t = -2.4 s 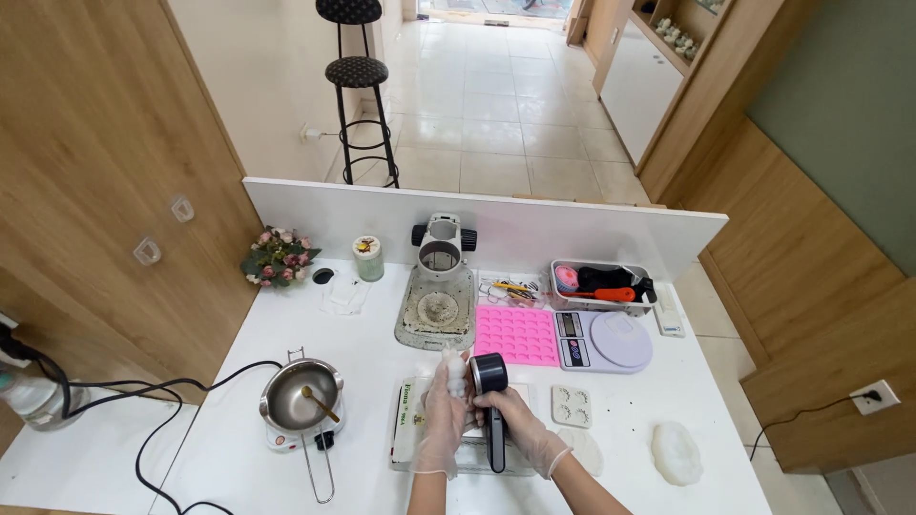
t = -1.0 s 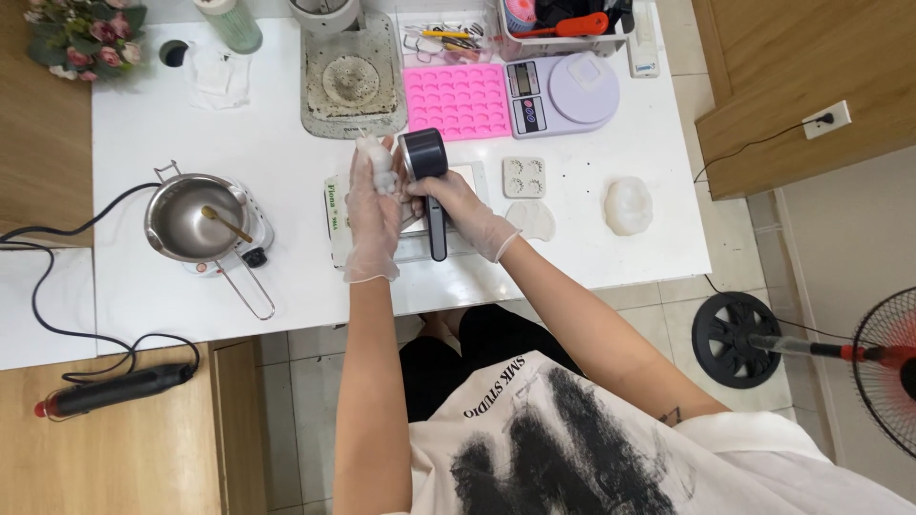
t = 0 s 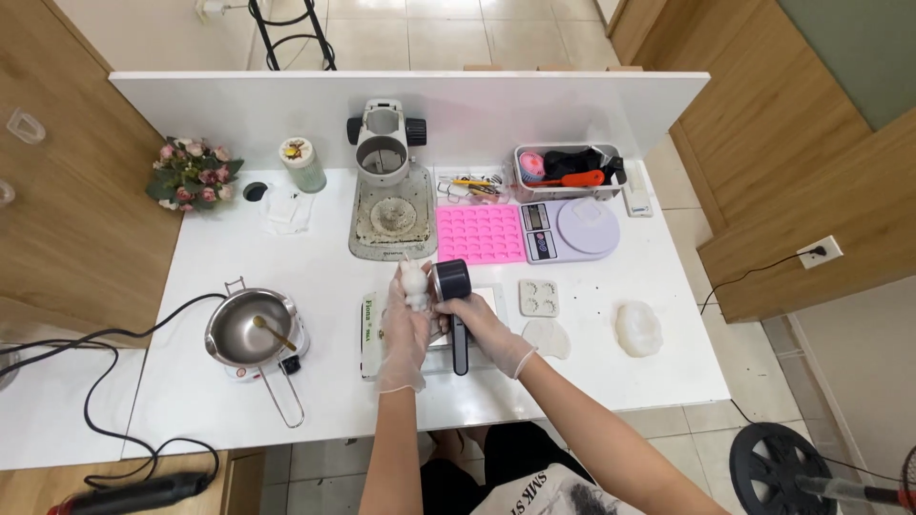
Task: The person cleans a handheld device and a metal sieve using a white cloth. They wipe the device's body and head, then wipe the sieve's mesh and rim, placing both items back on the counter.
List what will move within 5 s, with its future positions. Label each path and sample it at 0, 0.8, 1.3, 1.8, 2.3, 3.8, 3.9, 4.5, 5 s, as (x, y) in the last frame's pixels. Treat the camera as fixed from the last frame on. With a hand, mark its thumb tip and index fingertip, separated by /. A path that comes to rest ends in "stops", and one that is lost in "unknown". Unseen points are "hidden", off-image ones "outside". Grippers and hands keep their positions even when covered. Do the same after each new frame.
left hand: (393, 280)/(408, 260) (399, 279)/(409, 258) (398, 279)/(414, 263) (399, 281)/(412, 266) (398, 283)/(409, 270) (387, 281)/(394, 273) (393, 280)/(394, 273) (412, 280)/(399, 269) (391, 276)/(396, 256)

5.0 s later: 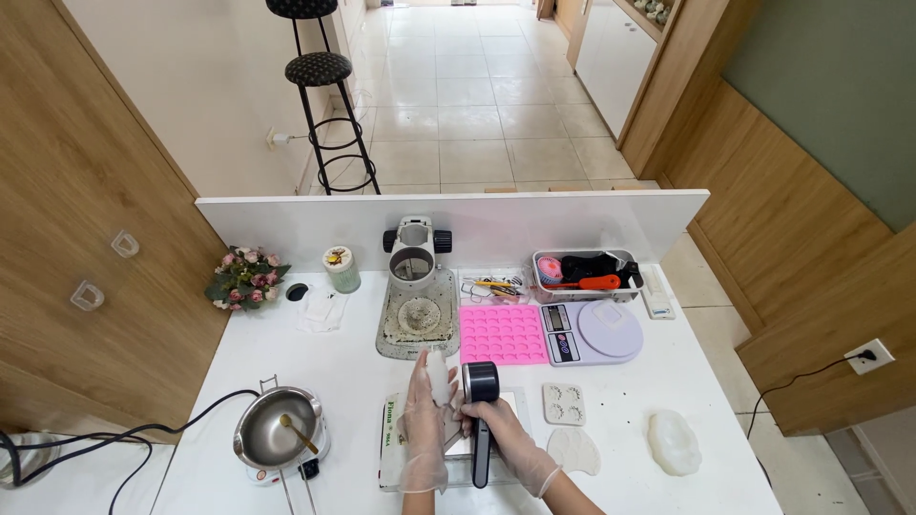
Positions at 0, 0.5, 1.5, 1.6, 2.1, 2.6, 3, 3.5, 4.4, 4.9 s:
left hand: (420, 371)/(426, 351) (435, 368)/(437, 358) (435, 372)/(434, 362) stops

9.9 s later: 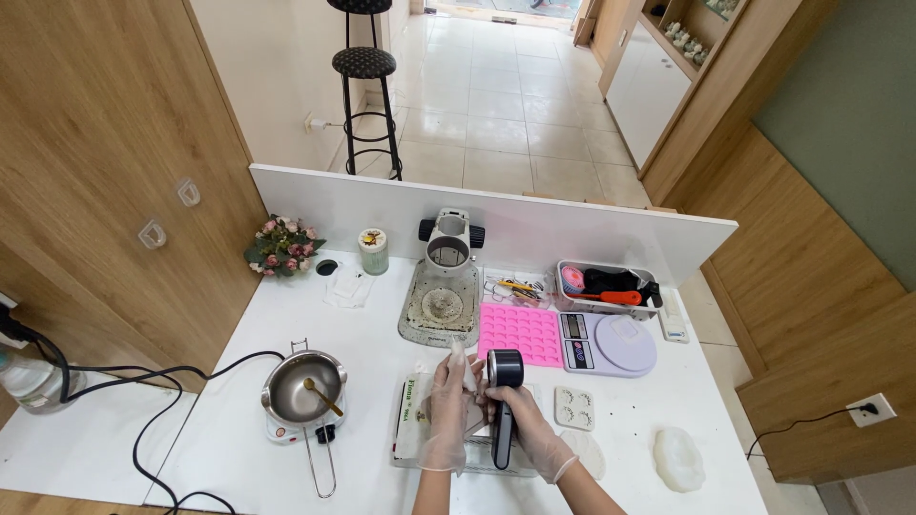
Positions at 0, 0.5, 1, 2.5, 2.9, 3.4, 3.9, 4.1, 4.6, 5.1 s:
left hand: (456, 355)/(461, 349) (466, 359)/(464, 351) (465, 361)/(465, 356) (465, 369)/(453, 352) (466, 368)/(453, 350) (467, 368)/(451, 348) (474, 371)/(453, 345) stops

